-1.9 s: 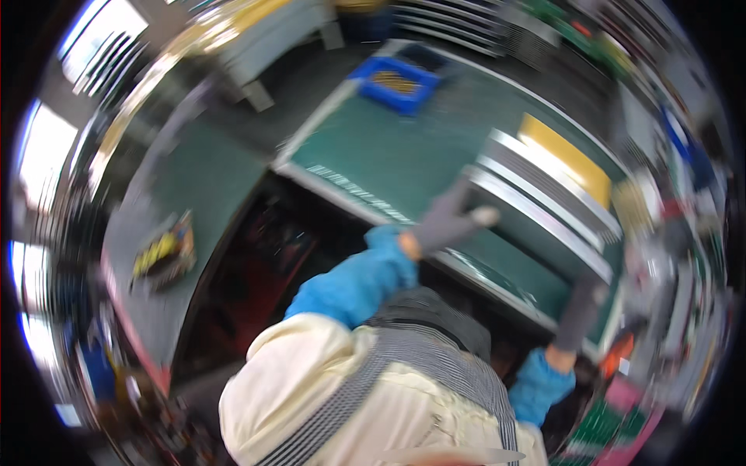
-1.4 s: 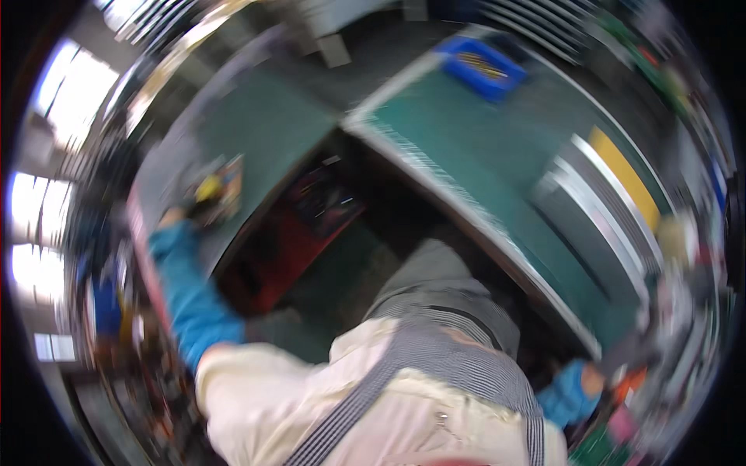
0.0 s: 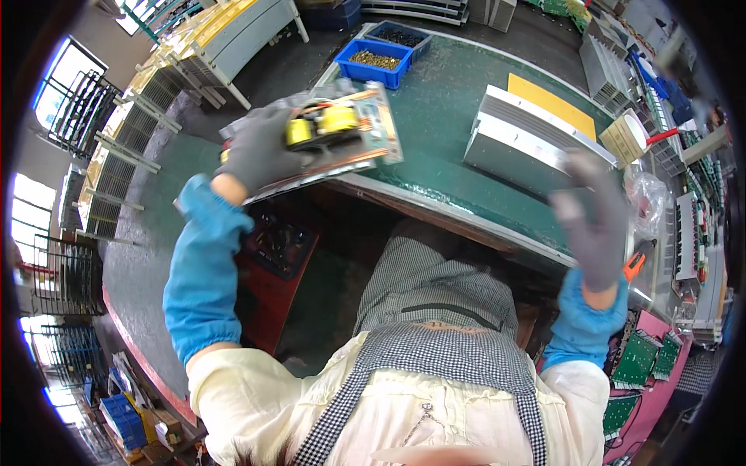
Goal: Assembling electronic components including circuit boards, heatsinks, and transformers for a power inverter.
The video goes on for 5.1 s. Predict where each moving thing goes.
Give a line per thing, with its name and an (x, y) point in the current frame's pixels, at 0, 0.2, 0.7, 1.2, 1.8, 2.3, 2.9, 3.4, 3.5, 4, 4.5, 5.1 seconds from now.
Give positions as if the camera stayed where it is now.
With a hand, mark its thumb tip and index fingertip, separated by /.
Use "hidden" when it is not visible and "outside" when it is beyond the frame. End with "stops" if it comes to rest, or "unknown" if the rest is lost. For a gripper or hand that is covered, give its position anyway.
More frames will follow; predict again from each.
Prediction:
green circuit board with yellow transformers: (315, 137) (351, 130) (318, 126) (297, 136) (284, 136) (284, 136) (284, 136) (284, 136) (284, 136) (339, 123) (353, 122) (345, 123)
thin gray-white cable: hidden hidden hidden hidden hidden hidden (266, 160) (275, 123) (271, 97) (472, 80) (428, 59) (428, 59)
left hand: (306, 157)/(294, 115) (352, 146)/(345, 108) (297, 112)/(296, 109) (261, 146)/(265, 135) (284, 138)/(284, 126) (286, 136)/(289, 123) (242, 160)/(254, 159) (225, 146)/(233, 133) (221, 143)/(231, 133) (350, 135)/(343, 95) (371, 138)/(353, 103) (374, 135)/(365, 109)
right hand: (559, 196)/(570, 159) (460, 189)/(462, 156) (405, 150)/(402, 125) (307, 129)/(303, 117) (282, 120)/(284, 112) (279, 112)/(276, 108) (294, 121)/(291, 114) (304, 110)/(293, 103) (313, 66)/(294, 56) (526, 61)/(536, 61) (520, 62)/(534, 70) (388, 139)/(390, 112)

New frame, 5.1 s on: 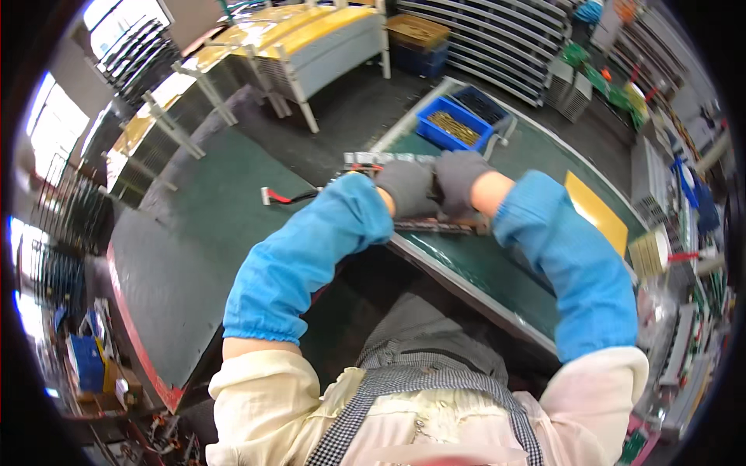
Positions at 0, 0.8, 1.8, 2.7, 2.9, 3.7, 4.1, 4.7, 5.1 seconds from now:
left hand: (434, 209)/(431, 179) (434, 214)/(433, 179) (424, 219)/(424, 184) (428, 206)/(436, 179) (432, 213)/(439, 176) (436, 212)/(432, 188) (412, 213)/(419, 177) (428, 211)/(434, 177) (405, 211)/(406, 191)
right hand: (446, 216)/(453, 189) (447, 200)/(451, 184) (447, 211)/(451, 204) (445, 228)/(456, 205) (447, 221)/(456, 193) (446, 215)/(458, 200) (438, 217)/(445, 187) (430, 202)/(430, 179) (426, 208)/(425, 175)

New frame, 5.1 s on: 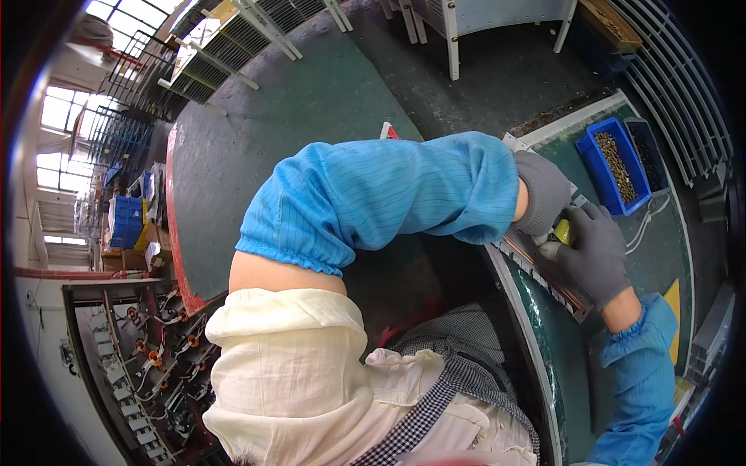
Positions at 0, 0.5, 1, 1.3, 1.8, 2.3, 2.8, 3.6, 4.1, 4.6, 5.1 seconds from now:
green circuit board with yellow transformers: (550, 233) (543, 228) (541, 228) (541, 221) (532, 212) (530, 216) (525, 208) (533, 224) (536, 219) stops
left hand: (529, 238)/(539, 210) (525, 228)/(541, 197) (524, 228)/(545, 196) (492, 206)/(520, 156) (489, 202)/(511, 170) (483, 200)/(505, 169) (479, 194)/(498, 157) (486, 203)/(510, 159) (506, 206)/(518, 174) (500, 210)/(526, 176) (518, 222)/(530, 183)
right hand: (552, 248)/(569, 210) (551, 242)/(561, 224) (532, 236)/(551, 225) (525, 235)/(551, 195) (508, 202)/(524, 186) (500, 215)/(508, 204) (509, 202)/(516, 184) (509, 211)/(511, 204) (514, 226)/(544, 196) (513, 225)/(528, 217) (534, 241)/(551, 202)

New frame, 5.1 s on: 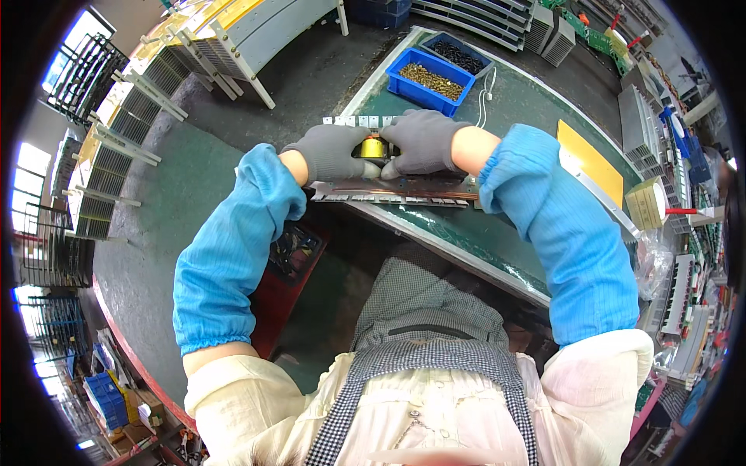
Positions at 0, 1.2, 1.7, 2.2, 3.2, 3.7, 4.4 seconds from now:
green circuit board with yellow transformers: (393, 161) (395, 164) (398, 165) (413, 163) (411, 166) (408, 158) (663, 253)
thin gray-white cable: (485, 98) (485, 98) (485, 98) (485, 98) (496, 97) (524, 110) hidden
left hand: (373, 174)/(368, 140) (354, 177)/(341, 139) (358, 172)/(342, 137) (401, 171)/(395, 119) (395, 183)/(389, 134) (383, 178)/(370, 133) (573, 314)/(588, 115)
right hand: (395, 178)/(393, 142) (401, 181)/(410, 146) (395, 175)/(405, 152) (463, 171)/(461, 136) (477, 175)/(455, 140) (477, 143)/(460, 135) (686, 238)/(724, 256)

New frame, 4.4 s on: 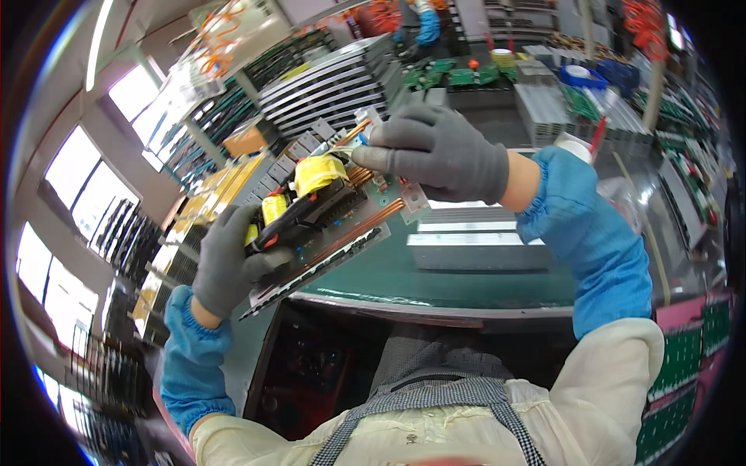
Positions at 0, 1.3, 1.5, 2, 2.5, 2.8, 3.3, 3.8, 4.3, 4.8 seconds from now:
green circuit board with yellow transformers: (321, 210) (497, 209) (495, 215) (497, 228) (496, 229) (495, 229) (495, 230) (495, 230) (491, 225) (490, 225)
long aluminum heatsink: (480, 250) (480, 250) (480, 250) (480, 250) (480, 250) (490, 234) (493, 237) (486, 243) (476, 240) (474, 240)
left hand: (293, 261)/(262, 205) (394, 177)/(432, 203) (391, 183)/(425, 216) (394, 237)/(402, 239) (428, 259)/(404, 234) (424, 259)/(408, 239) (423, 257)/(409, 239) (423, 258)/(412, 235) (433, 257)/(416, 233) (429, 254)/(416, 234)
right hand: (397, 174)/(356, 156) (554, 192)/(562, 205) (550, 199)/(563, 215) (557, 205)/(561, 217) (567, 218)/(563, 224) stops

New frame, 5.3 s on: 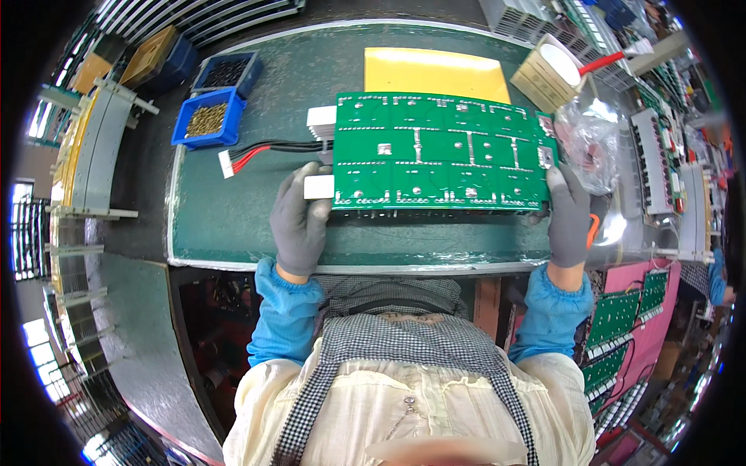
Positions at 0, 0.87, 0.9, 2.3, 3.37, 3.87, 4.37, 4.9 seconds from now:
orange electric screwdriver: (593, 227) (593, 227) (593, 227) (593, 227) (593, 227) (592, 225) (566, 226) (593, 237)
left hand: (333, 199)/(317, 167) (313, 197)/(307, 165) (313, 197)/(306, 164) (326, 195)/(314, 167) (320, 209)/(303, 172) (200, 136)/(196, 115) (208, 123)/(208, 116) (207, 101)/(211, 96)
right hand: (554, 169)/(541, 163) (552, 169)/(538, 166) (552, 169)/(538, 166) (556, 171)/(541, 170) (561, 179)/(556, 169) (593, 240)/(603, 228) (580, 231)/(583, 211) (609, 240)/(619, 221)

